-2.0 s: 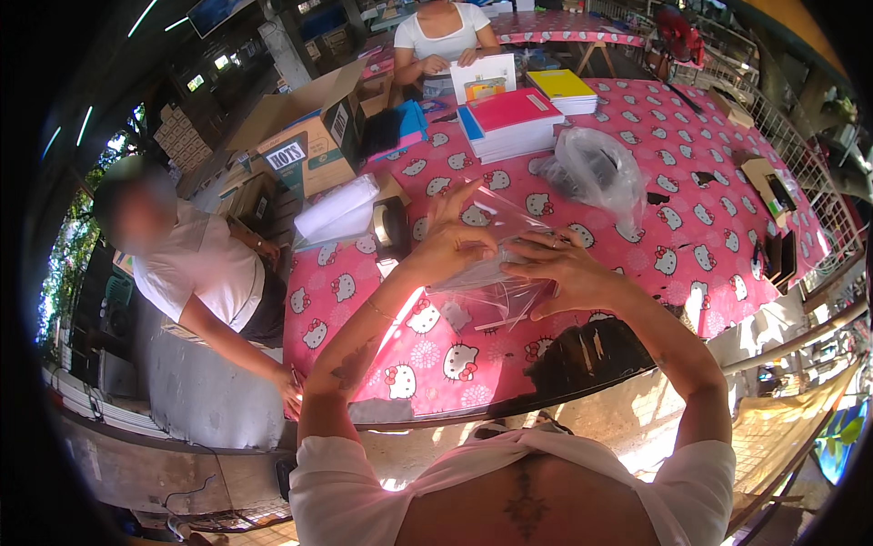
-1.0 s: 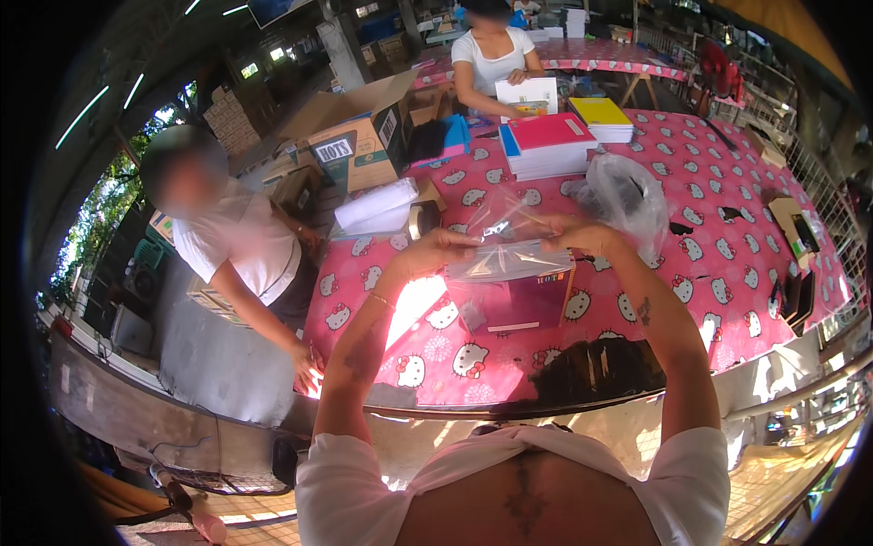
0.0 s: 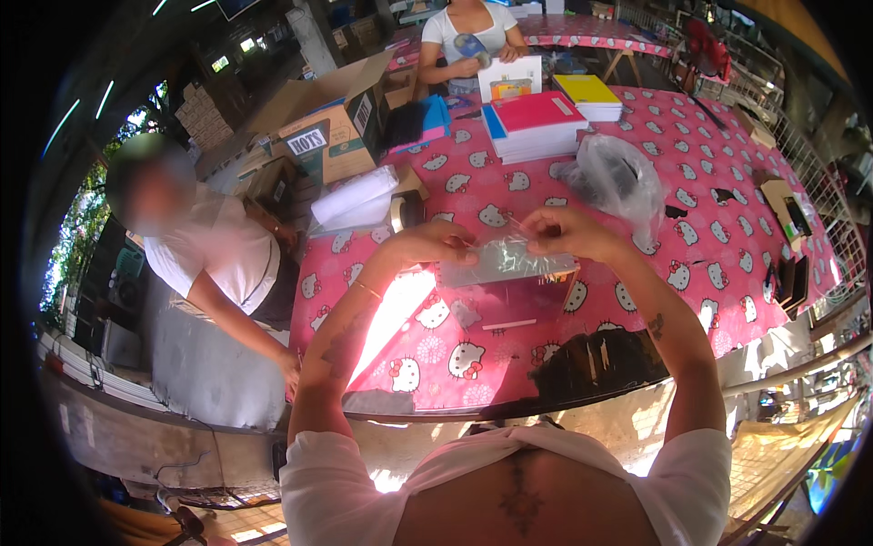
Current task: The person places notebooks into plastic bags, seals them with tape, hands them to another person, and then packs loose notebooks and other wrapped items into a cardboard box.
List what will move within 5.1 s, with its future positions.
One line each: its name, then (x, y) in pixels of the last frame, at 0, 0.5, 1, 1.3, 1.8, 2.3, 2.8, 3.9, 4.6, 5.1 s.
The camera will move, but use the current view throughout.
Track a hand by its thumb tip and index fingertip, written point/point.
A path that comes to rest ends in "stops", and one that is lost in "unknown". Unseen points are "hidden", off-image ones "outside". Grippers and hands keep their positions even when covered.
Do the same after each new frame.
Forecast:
plastic-wrapped notebook bundle with purple cover: (507, 283) (509, 279) (508, 280) (510, 280) (511, 286) (497, 291) (509, 385) (212, 324) (217, 267) (180, 242)
left hand: (472, 257)/(472, 247) (401, 246)/(397, 251) (404, 269)/(404, 266) (443, 209)/(443, 205) (511, 270)/(526, 276) (479, 333)/(474, 297) (470, 413)/(478, 393) (191, 340)/(191, 334) (196, 267)/(204, 264) (186, 267)/(192, 259)
right hand: (533, 253)/(523, 233) (532, 246)/(527, 230) (538, 246)/(531, 222) (538, 247)/(526, 219) (534, 250)/(529, 216) (511, 322)/(495, 262) (546, 435)/(546, 410) (329, 398)/(332, 390) (218, 413)/(215, 415) (180, 380)/(180, 384)

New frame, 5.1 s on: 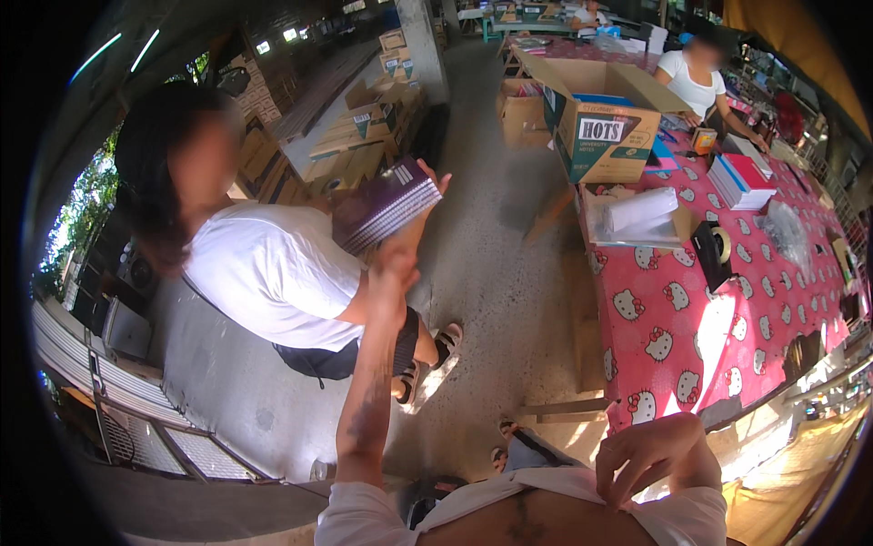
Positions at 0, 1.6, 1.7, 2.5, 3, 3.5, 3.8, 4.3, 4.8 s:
stack of notebooks with blue cover: hidden (609, 97) (607, 113) (603, 104) (595, 78) (588, 71) (592, 70) (646, 32) (744, 143)
left hand: (406, 257)/(403, 243) (559, 112)/(579, 88) (569, 131)/(579, 109) (574, 128)/(578, 113) (575, 127)/(576, 117) (575, 121)/(579, 103) (560, 110)/(559, 77) (624, 60)/(628, 44) (742, 167)/(738, 177)
right hand: (628, 498)/(611, 508) (609, 84)/(607, 76) (601, 103)/(599, 95) (598, 116)/(598, 127) (609, 104)/(609, 103) (615, 101)/(611, 101) (614, 93)/(614, 96) (654, 26)/(676, 25) (770, 206)/(762, 212)

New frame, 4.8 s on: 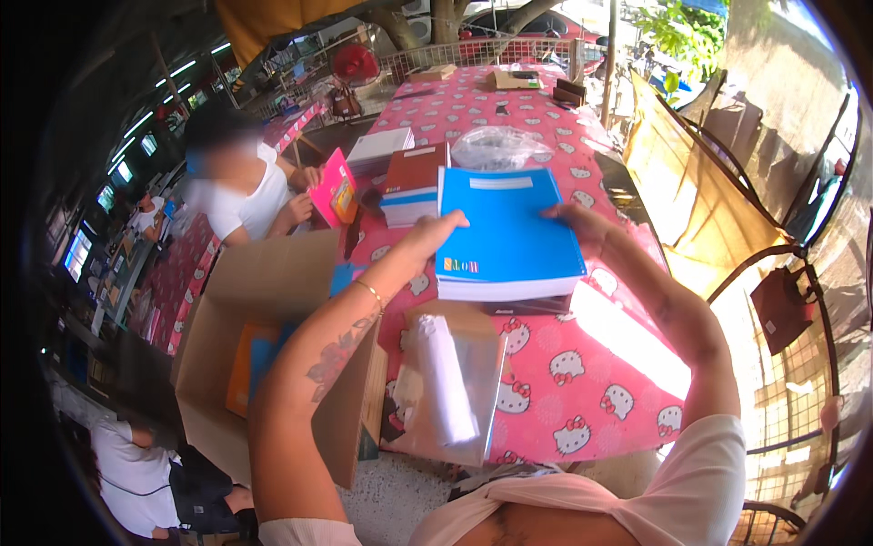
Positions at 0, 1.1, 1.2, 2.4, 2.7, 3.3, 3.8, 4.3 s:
stack of notebooks with blue cover: (505, 232) (527, 222) (518, 224) stops
stack of notebooks with blue cover: (307, 388) (307, 388) (307, 388) (328, 365) (332, 363) (298, 373) (217, 362) (843, 387)
left hand: (467, 219)/(467, 228) (299, 423)/(268, 388) (313, 434)/(281, 400) (347, 432)/(325, 415) (358, 431)/(328, 413) (256, 405)/(213, 373) (191, 371)/(147, 318) unknown
right hand: (542, 208)/(523, 215) (549, 198)/(563, 190) (539, 184)/(552, 174) (294, 403)/(299, 381) (301, 397)/(296, 371) (281, 386)/(267, 362) (220, 344)/(176, 289) (719, 307)/(674, 248)

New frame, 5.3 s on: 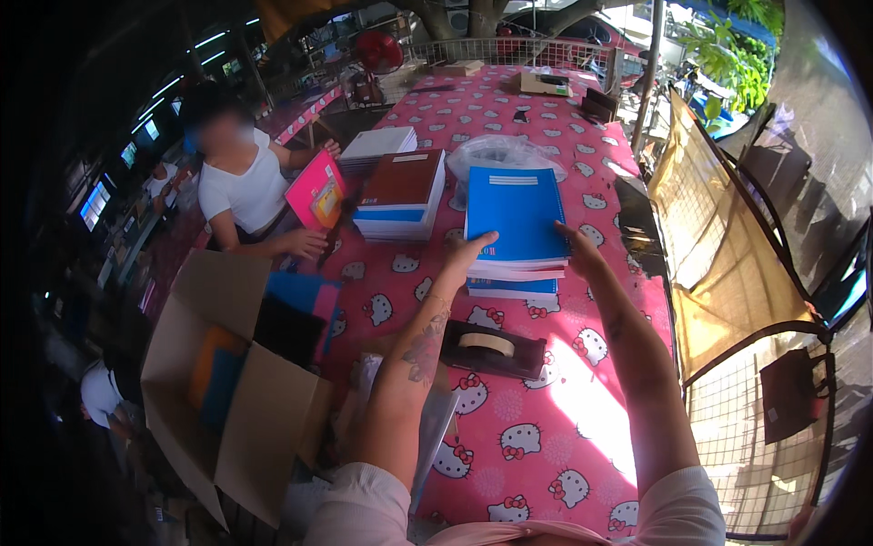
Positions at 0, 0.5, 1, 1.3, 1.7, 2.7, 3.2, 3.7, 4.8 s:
stack of notebooks with blue cover: (516, 221) (513, 240) stops
white paper-wrapped roll: (366, 389) (366, 389) (409, 436) (668, 485) (681, 466) (572, 385) (553, 354) (539, 366) (532, 402)
dark slotted cardboard holder: (599, 105) (599, 105) (599, 105) (599, 105) (599, 105) (599, 105) (599, 105) (599, 105) (585, 143)
left hand: (507, 238)/(501, 241) (434, 325)/(399, 296) (457, 467)/(406, 448) (677, 528)/(661, 495) (683, 538)/(671, 495) (648, 399)/(607, 386) (631, 345)/(596, 337) (623, 311)/(588, 311) (615, 346)/(609, 359)
right hand: (566, 225)/(559, 231) (645, 314)/(639, 305) (732, 478)/(728, 467) (705, 517)/(694, 495) (693, 491)/(673, 480) unknown

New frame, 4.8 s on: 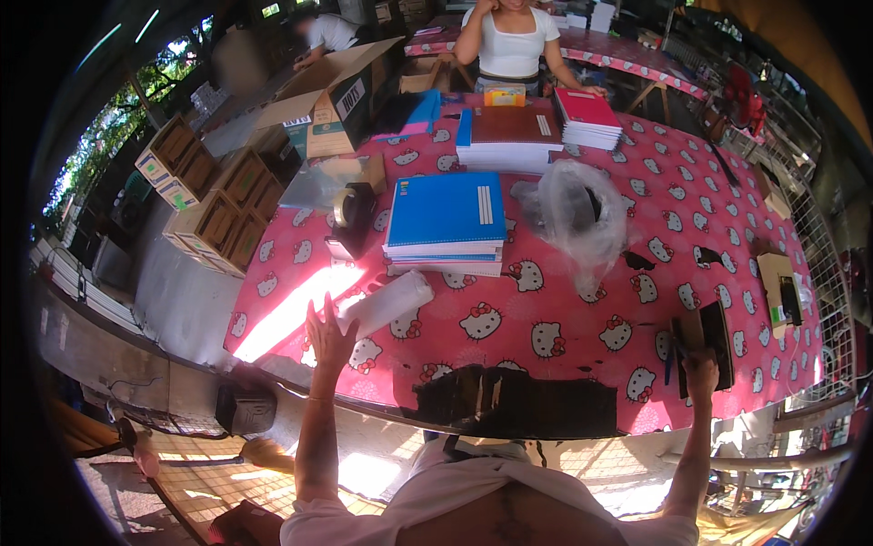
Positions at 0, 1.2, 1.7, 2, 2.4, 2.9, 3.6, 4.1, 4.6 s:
white paper-wrapped roll: (382, 307) (382, 307) (382, 307) (382, 307) (382, 307) (382, 307) (368, 310) (381, 322) (382, 330)
dark slotted cardboard holder: (704, 347) (439, 326) (439, 326) (439, 326) (427, 321) (451, 323) stops
small blue-handled tool: (670, 360) (670, 360) (670, 360) (670, 360) (670, 360) (455, 374) hidden hidden hidden
left hand: (358, 325)/(327, 291) (530, 218)/(537, 192) (535, 192)/(532, 183) (530, 154)/(534, 147) (392, 303)/(393, 271) (406, 378)/(407, 354) (357, 379)/(353, 357) (340, 311)/(346, 302) (337, 316)/(339, 310)
right hand: (686, 365)/(693, 359) (551, 221)/(556, 208) (629, 204)/(627, 193) (657, 217)/(653, 217) (468, 315)/(467, 280) (426, 314)/(417, 286) (379, 313)/(361, 287) (386, 285)/(391, 267) (392, 285)/(397, 274)

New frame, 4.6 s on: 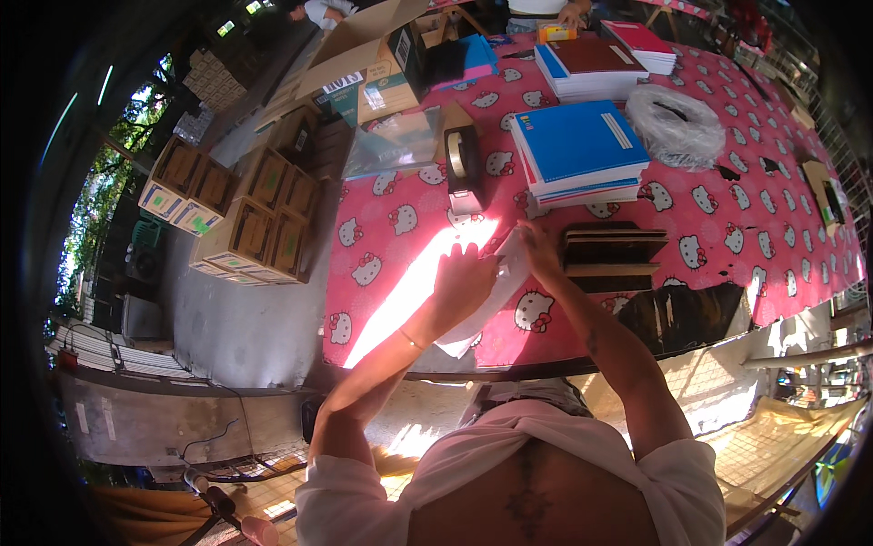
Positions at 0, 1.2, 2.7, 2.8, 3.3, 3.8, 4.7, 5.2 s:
white paper-wrapped roll: (491, 291) (488, 290) (503, 291) (509, 290) (522, 281) (526, 282) (533, 283) (516, 273)
left hand: (490, 281)/(487, 274) (494, 267)/(487, 271) (497, 275)/(491, 283) (495, 278)/(491, 284) (495, 274)/(494, 274) (481, 276)/(500, 265) (515, 291)/(508, 275) (462, 262)/(454, 251)
right hand: (524, 233)/(524, 221) (511, 273)/(543, 244) (498, 266)/(523, 233) (490, 265)/(526, 233) (508, 272)/(517, 228) (541, 264)/(522, 269) (530, 268)/(516, 254) (502, 282)/(497, 266)

